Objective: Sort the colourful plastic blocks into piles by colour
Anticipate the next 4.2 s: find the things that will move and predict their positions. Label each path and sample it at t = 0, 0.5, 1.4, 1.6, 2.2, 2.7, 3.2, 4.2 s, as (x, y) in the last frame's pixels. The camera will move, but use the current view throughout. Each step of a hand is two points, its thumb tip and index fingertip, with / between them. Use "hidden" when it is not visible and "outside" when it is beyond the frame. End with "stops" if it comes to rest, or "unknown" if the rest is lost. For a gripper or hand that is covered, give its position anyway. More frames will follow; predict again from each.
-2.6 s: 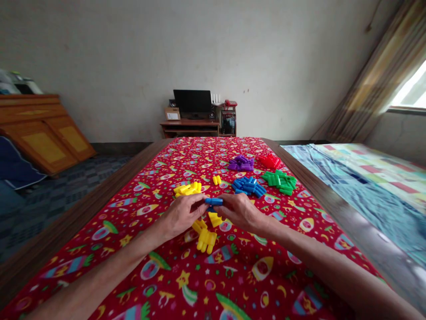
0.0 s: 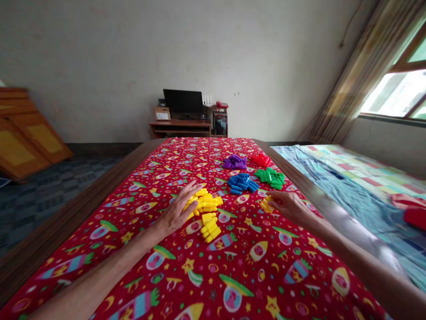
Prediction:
yellow plastic block: (211, 231) (208, 234) (272, 206) (284, 201) hidden hidden hidden hidden
left hand: (196, 203)/(201, 189) (184, 193)/(190, 186) (185, 194)/(191, 188) (185, 194)/(191, 189) (185, 196)/(192, 191) stops
right hand: (270, 202)/(265, 200) (208, 250)/(201, 234) (267, 198)/(260, 192) (226, 208)/(220, 198) (260, 202)/(252, 197) (249, 198)/(245, 200) (214, 207)/(207, 207) unknown

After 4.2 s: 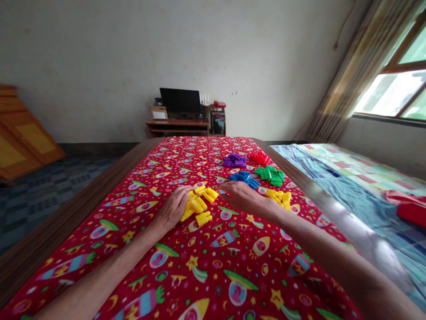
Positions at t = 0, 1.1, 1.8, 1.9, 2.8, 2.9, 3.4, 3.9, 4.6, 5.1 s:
yellow plastic block: (200, 190) (200, 190) (261, 183) (274, 187) hidden hidden hidden hidden hidden hidden
yellow plastic block: hidden hidden hidden hidden hidden hidden hidden (201, 208) (266, 189) hidden
left hand: (187, 193)/(195, 191) (187, 193)/(194, 190) (190, 196)/(195, 192) (190, 196)/(195, 191) (186, 193)/(191, 188) (187, 193)/(193, 188) (188, 194)/(194, 191) (194, 198)/(197, 190) (198, 200)/(205, 196) (189, 230)/(202, 214)

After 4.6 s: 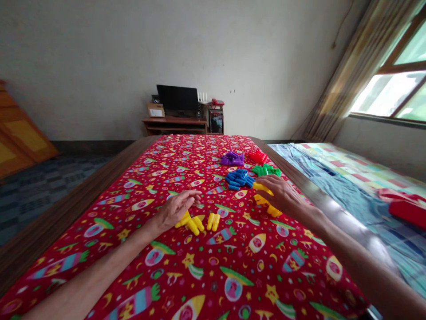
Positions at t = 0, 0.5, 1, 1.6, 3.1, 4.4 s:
yellow two-prong block: (213, 222) (213, 222) (239, 197) (259, 199) hidden hidden
yellow plastic block: (196, 225) (196, 225) (196, 227) (207, 227) (221, 221) hidden
left hand: (195, 199)/(201, 194) (185, 229)/(199, 212) (190, 240)/(204, 216) (207, 233)/(206, 225) (224, 229)/(219, 212) (171, 192)/(175, 190)
right hand: (257, 193)/(253, 188) (243, 205)/(236, 201) (237, 204)/(233, 200) (261, 210)/(256, 211) (224, 228)/(213, 213) (192, 213)/(200, 215)

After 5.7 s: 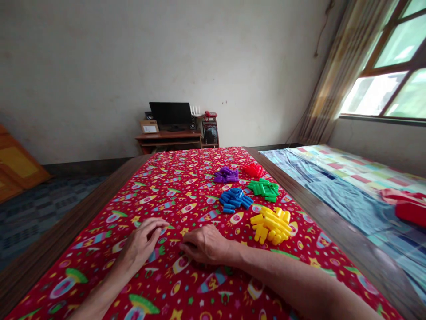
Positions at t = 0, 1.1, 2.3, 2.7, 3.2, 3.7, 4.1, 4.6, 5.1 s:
pile of purple blocks: (226, 176) (226, 176) (226, 176) (226, 176) (169, 219) hidden hidden hidden hidden
pile of red blocks: (253, 171) (253, 171) (253, 171) (253, 171) (178, 202) hidden hidden hidden hidden
pile of green blocks: (264, 189) (264, 189) (264, 189) (234, 206) (194, 205) hidden hidden hidden hidden
pile of blue blocks: (236, 200) (236, 200) (236, 200) (236, 200) (192, 225) hidden hidden hidden hidden
pile of yellow blocks: (272, 225) (272, 225) (272, 225) (267, 237) (218, 215) hidden hidden hidden hidden
heap of mixed-colour blocks: hidden hidden hidden hidden hidden (186, 215) (176, 218) (173, 222) (171, 239)
left hand: (162, 227)/(166, 228) (157, 235)/(163, 231) (163, 229)/(174, 226) (304, 299)/(301, 275) (224, 231)/(230, 228) (163, 223)/(167, 206) (151, 222)/(152, 203) (130, 216)/(137, 205) (129, 214)/(132, 203)

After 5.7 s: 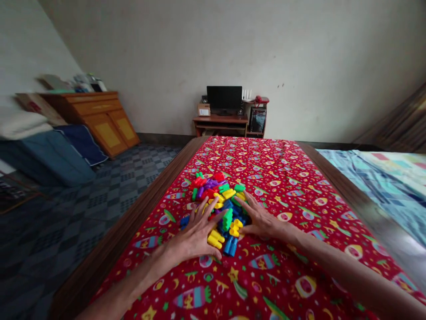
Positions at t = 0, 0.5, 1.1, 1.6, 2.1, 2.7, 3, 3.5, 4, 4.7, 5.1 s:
heap of mixed-colour blocks: (217, 213) (211, 205) (206, 202) (207, 202) (208, 214) (217, 215) (218, 213) (214, 204) (221, 207) (225, 211) (239, 224)
left hand: (218, 252)/(225, 210) (202, 196)/(200, 179) (211, 177)/(216, 173) (189, 195)/(188, 184) (210, 177)/(215, 176) (206, 234)/(202, 207) (205, 186)/(200, 169) (219, 171)/(220, 174) (192, 204)/(191, 191) (220, 171)/(222, 172) (250, 189)/(254, 183)
right hand: (239, 234)/(234, 200) (221, 212)/(219, 184) (212, 200)/(202, 190) (214, 165)/(214, 168) (215, 228)/(204, 210) (233, 189)/(231, 182) (222, 226)/(214, 201) (222, 220)/(211, 209) (277, 196)/(270, 193) (298, 191)/(293, 188) (298, 191)/(293, 189)

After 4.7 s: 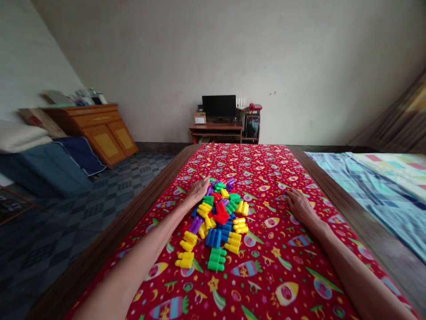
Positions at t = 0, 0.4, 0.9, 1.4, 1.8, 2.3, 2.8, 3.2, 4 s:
heap of mixed-colour blocks: (217, 218) (228, 231) (230, 228) (256, 211) (255, 211) (255, 208) (254, 210) (254, 206) (252, 211)
left hand: (209, 178)/(212, 179) (235, 196)/(241, 189) (204, 312)/(202, 237) (255, 227)/(251, 189) (212, 199)/(211, 186) (245, 165)/(249, 170) (287, 280)/(301, 261) (262, 226)/(273, 226) (239, 183)/(241, 176)
right hand: (286, 196)/(283, 193) (286, 195)/(282, 194) (285, 195)/(282, 195) (285, 195)/(281, 196) (285, 194)/(281, 194) (284, 194)/(281, 194) (285, 194)/(281, 194) (286, 195)/(280, 194) (259, 189)/(250, 183)

